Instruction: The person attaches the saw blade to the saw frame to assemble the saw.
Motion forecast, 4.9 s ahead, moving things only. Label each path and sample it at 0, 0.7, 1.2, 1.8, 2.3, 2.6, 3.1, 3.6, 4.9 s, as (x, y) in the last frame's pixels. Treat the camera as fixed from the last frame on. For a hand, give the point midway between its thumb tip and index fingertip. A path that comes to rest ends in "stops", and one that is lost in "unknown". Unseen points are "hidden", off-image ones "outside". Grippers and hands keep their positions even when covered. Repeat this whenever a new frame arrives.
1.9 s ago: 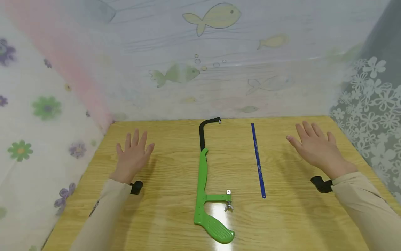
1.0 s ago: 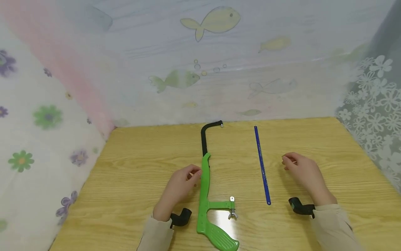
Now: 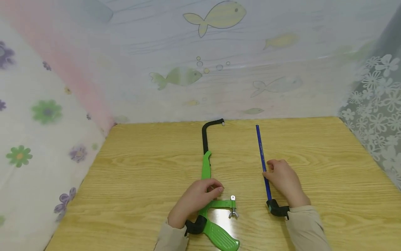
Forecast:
blue saw blade: (263, 164) (266, 163) (265, 163) (260, 162) (260, 163) (263, 163) (263, 166) (257, 165) (235, 161)
left hand: (221, 188) (224, 198) (224, 201) stops
right hand: (264, 169) (270, 169) (270, 170) (270, 170) (271, 171) (270, 172) (262, 174) (258, 169) (235, 163)

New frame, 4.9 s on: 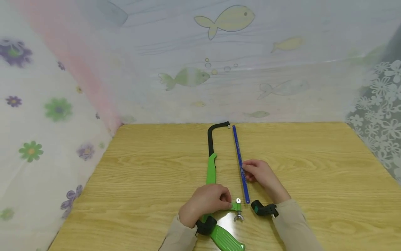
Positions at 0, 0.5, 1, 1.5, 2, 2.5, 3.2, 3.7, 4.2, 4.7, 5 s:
right hand: (240, 165) (236, 162) (236, 163) (234, 163) (233, 165) (233, 166) (234, 165) (239, 165) (242, 174) (243, 192) (241, 196)

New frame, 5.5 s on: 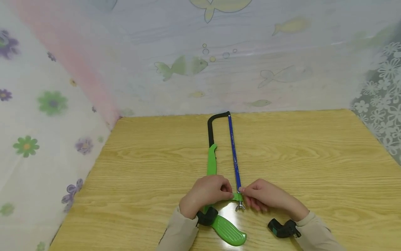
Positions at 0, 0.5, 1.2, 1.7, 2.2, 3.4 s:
right hand: (244, 198) (243, 209) stops

